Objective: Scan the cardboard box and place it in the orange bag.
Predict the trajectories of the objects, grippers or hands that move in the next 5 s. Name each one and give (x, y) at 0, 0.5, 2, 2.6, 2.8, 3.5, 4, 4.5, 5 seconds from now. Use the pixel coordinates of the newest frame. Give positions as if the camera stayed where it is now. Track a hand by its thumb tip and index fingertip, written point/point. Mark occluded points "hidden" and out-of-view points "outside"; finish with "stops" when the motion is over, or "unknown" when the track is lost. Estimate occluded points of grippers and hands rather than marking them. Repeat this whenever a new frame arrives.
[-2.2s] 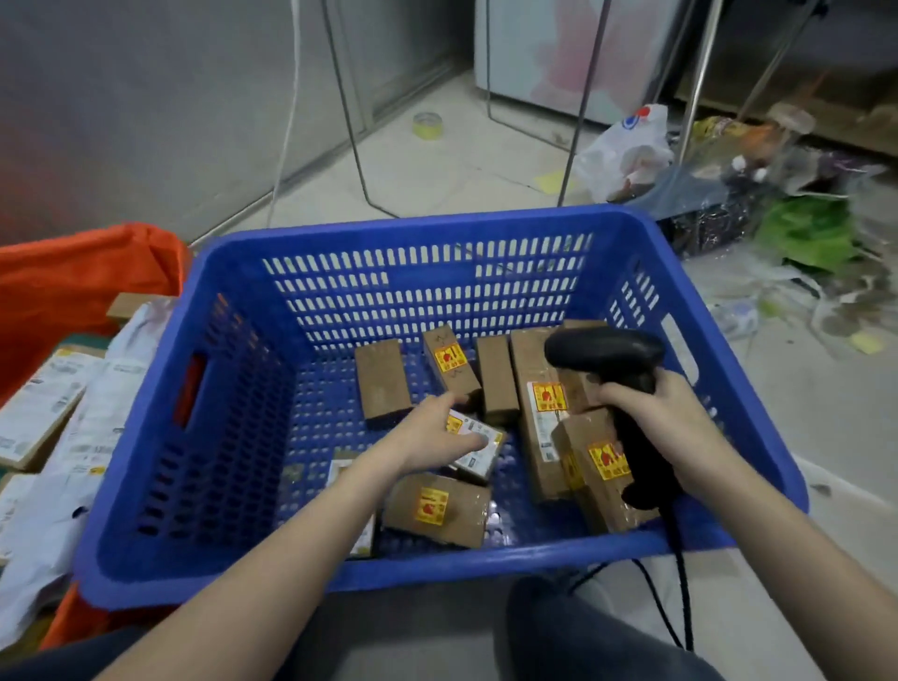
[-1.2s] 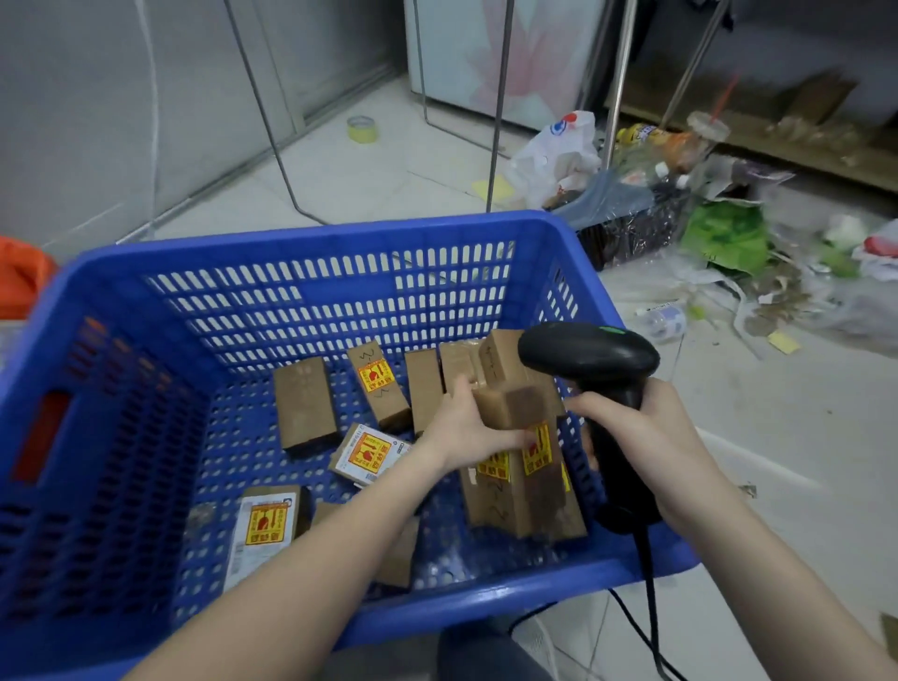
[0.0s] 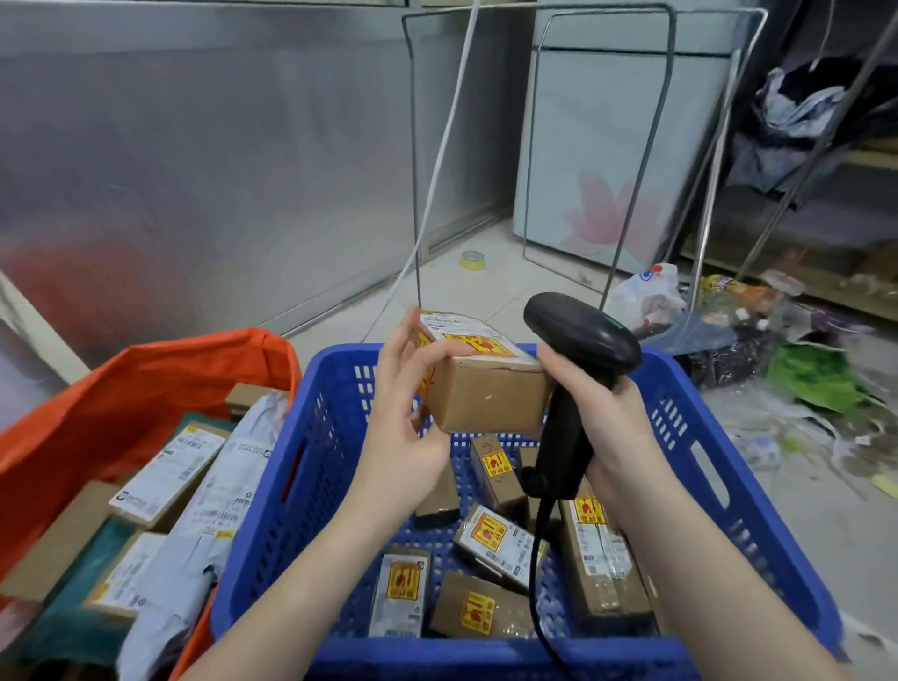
black handheld barcode scanner: (575, 379) (546, 394) (545, 412) (527, 413) (489, 416) (199, 506) (202, 519) (390, 419) (614, 470)
cardboard box marked 2-2 with fragile stickers: (480, 376) (451, 379) (420, 363) (410, 354) (362, 332) (35, 540) (97, 556) (80, 560) (80, 560)
left hand: (457, 412)/(476, 351) (433, 370)/(457, 373) (438, 396)/(402, 351) (426, 385)/(381, 353) (373, 355)/(334, 325) outside (50, 557)/(10, 557) (236, 387)/(226, 360) (483, 434)/(466, 387)
right hand: (535, 345)/(543, 338) (491, 397)/(510, 348) (486, 419)/(500, 395) (478, 415)/(479, 402) (442, 412)/(457, 383) (153, 519)/(188, 487) (161, 527)/(191, 495) (351, 422)/(369, 388) (585, 473)/(597, 446)

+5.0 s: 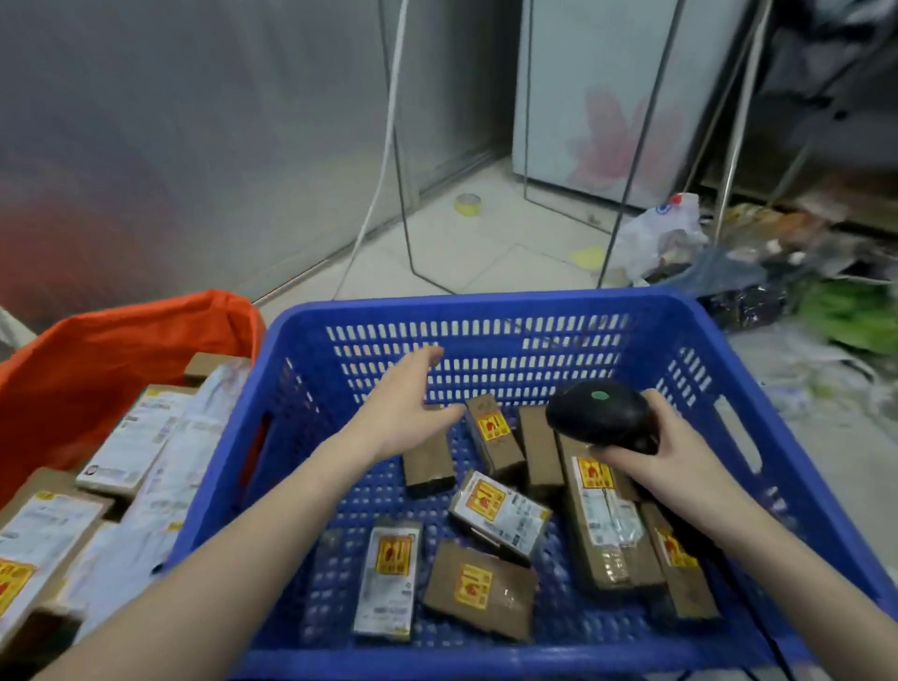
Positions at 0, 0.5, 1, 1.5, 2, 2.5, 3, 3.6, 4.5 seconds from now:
black handheld barcode scanner: (624, 442) (584, 456) (585, 433) (599, 353) (562, 364) (536, 365) (522, 379) (510, 380) (523, 379)
small cardboard box with white label and fragile stickers: (500, 515) (505, 517) (492, 496) (456, 343) (422, 335) (424, 369) (378, 337) (378, 340) (368, 334)
left hand: (464, 402)/(444, 346) (479, 512)/(487, 464) (470, 503)/(482, 440) (462, 410)/(420, 315) (426, 376)/(368, 350) (418, 374)/(390, 335) (382, 353)/(341, 306) (379, 354)/(331, 301) (372, 354)/(324, 303)
right hand: (588, 447)/(603, 413) (565, 467)/(574, 444) (562, 439)/(565, 406) (545, 334)/(555, 340) (512, 337)/(535, 298) (485, 338)/(494, 311) (465, 346)/(468, 382) (448, 360)/(459, 385) (458, 354)/(473, 391)

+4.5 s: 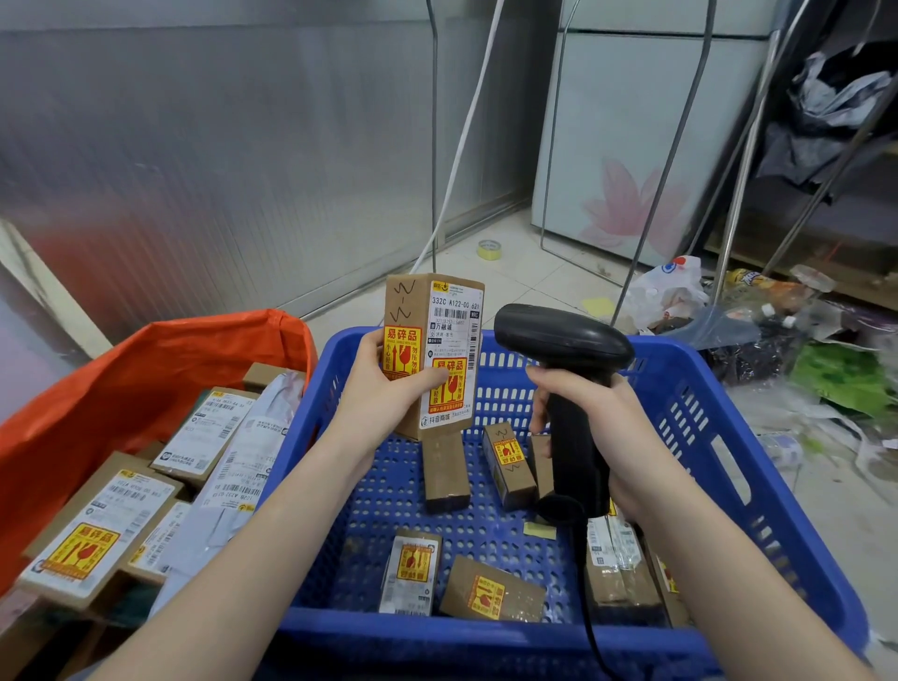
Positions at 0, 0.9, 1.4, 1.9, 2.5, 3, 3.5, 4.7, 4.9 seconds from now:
black handheld barcode scanner: (570, 390) (434, 405) (140, 481) (106, 571) (303, 443) (663, 436) (727, 470) (740, 338) (674, 348)
small cardboard box with white label and fragile stickers: (434, 355) (326, 297) (49, 531) outside outside hidden hidden hidden hidden
cardboard box marked 3-3004: (640, 467) (640, 467) (640, 467) (640, 467) (640, 467) (640, 467) (640, 467) (586, 322) (531, 351)
left hand: (446, 369)/(407, 328) (310, 304)/(268, 269) outside outside/(19, 562) (126, 455)/(134, 413) (505, 392)/(505, 366) (623, 483)/(584, 447) (561, 380)/(550, 310) (471, 387)/(500, 311)
right hand: (523, 369)/(532, 397) (383, 403)/(405, 406) (88, 516)/(119, 498) (56, 597)/(78, 581) (267, 450)/(271, 453) (620, 425)/(623, 438) (693, 447)/(699, 466) (693, 308)/(698, 310) (633, 305)/(637, 307)

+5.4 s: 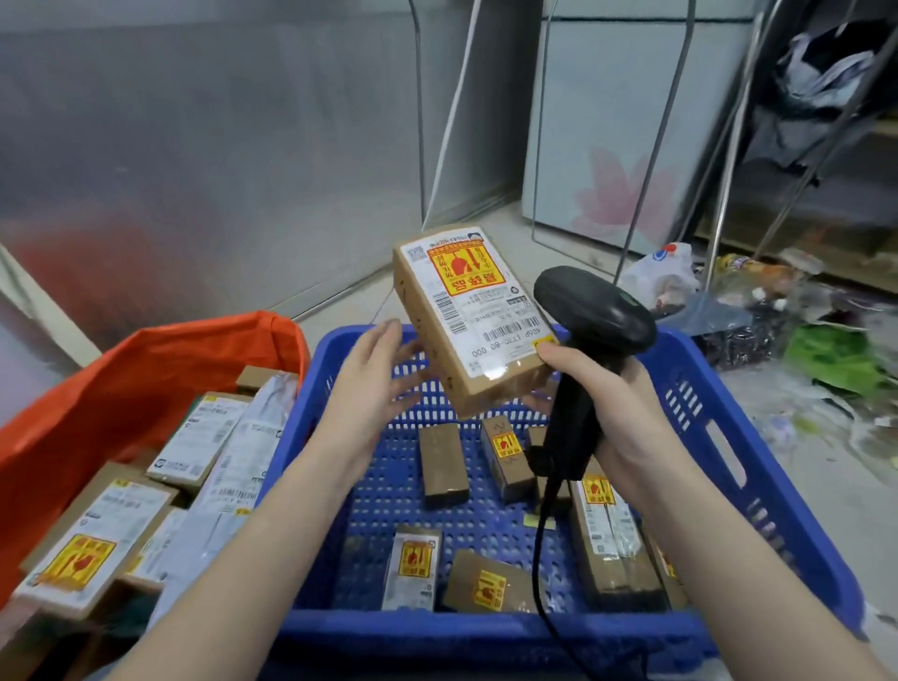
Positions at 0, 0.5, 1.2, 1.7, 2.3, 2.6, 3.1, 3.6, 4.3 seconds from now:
black handheld barcode scanner: (585, 358) (575, 373) (539, 394) (543, 396) (545, 396) (538, 391) (383, 379) (108, 511) (154, 491)
cardboard box marked 3-3004: (474, 317) (471, 341) (435, 372) (425, 367) (424, 366) (416, 360) (160, 361) outside outside
left hand: (408, 323)/(401, 311) (471, 381)/(418, 310) (414, 331)/(376, 311) (407, 332)/(370, 311) (409, 328)/(369, 311) (402, 322)/(362, 303) (212, 297)/(157, 262) outside (13, 494)/(15, 443)
right hand: (537, 348)/(541, 329) (530, 356)/(535, 337) (490, 388)/(501, 403) (495, 397)/(512, 413) (497, 396)/(513, 411) (490, 387)/(495, 391) (332, 371)/(342, 363) (52, 526)/(78, 534) (100, 506)/(122, 510)

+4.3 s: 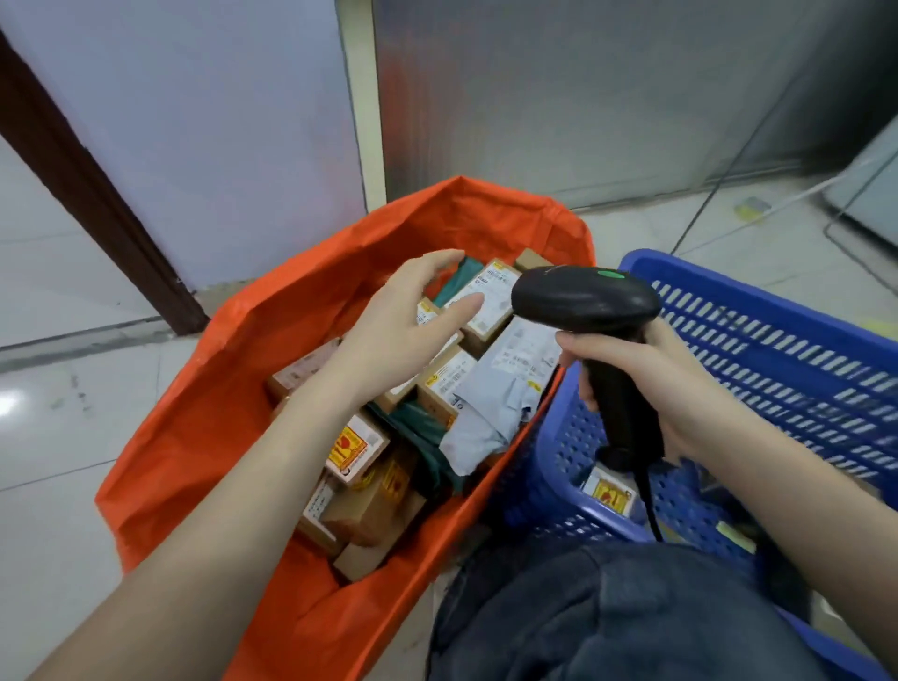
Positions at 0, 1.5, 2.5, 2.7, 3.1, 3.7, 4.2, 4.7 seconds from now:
black handheld barcode scanner: (603, 348) outside outside outside outside outside outside outside
left hand: (480, 292)/(469, 246) (860, 559)/(804, 512) outside outside outside outside/(884, 371) outside (897, 297)/(894, 334)
right hand: (551, 338)/(557, 350) outside outside outside outside outside outside outside

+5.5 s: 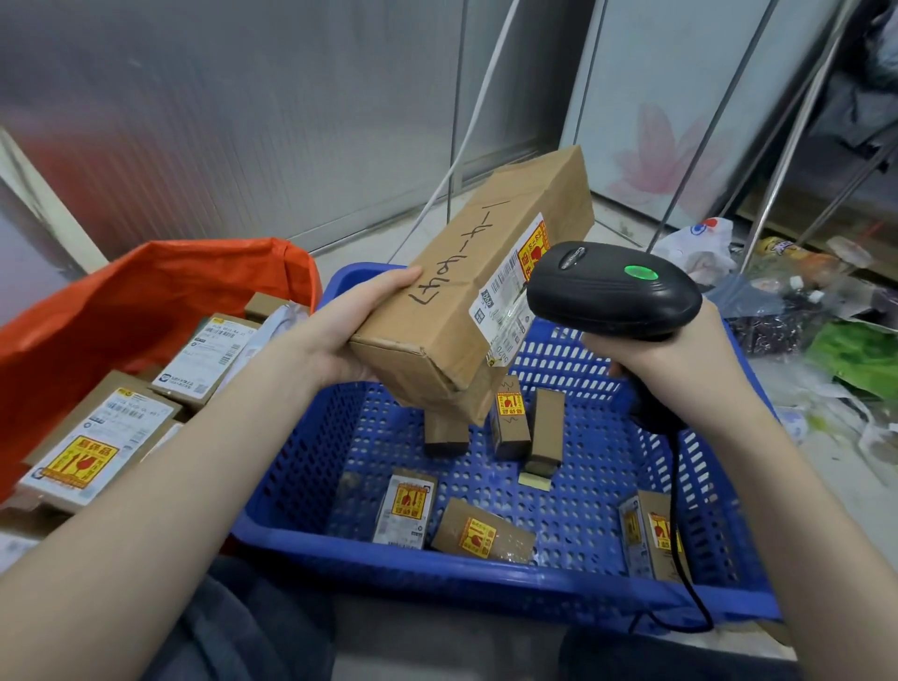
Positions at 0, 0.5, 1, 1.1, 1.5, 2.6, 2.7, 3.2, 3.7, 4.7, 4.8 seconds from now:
black handheld barcode scanner: (624, 323) (635, 321) (590, 304) (569, 299) (376, 310) (248, 381) (275, 376) (586, 346) (663, 411) (632, 408) (636, 393)
long cardboard box marked 1-4-4047: (477, 281) (474, 282) (450, 230) (432, 214) (232, 227) (122, 393) stops
small narrow cardboard box with white label: (546, 431) (546, 431) (546, 431) (546, 431) (546, 431) (546, 431) (546, 431) (546, 431) (546, 431) (557, 409) (556, 396)
left hand: (423, 274)/(435, 301) (420, 274)/(429, 301) (417, 244)/(440, 263) (405, 234)/(426, 250) (178, 265)/(187, 247) (75, 349)/(57, 310) (97, 328)/(85, 286) (453, 281)/(443, 238) (555, 408)/(536, 375) (573, 421)/(543, 378) (570, 400)/(538, 363)
right hand: (585, 333)/(596, 318) (594, 334)/(613, 317) (534, 286)/(555, 244) (519, 282)/(541, 242) (320, 298)/(344, 249) (204, 377)/(210, 381) (225, 372)/(241, 382) (534, 341)/(555, 354) (630, 401)/(647, 422) (607, 402)/(613, 408) (611, 388)/(620, 397)

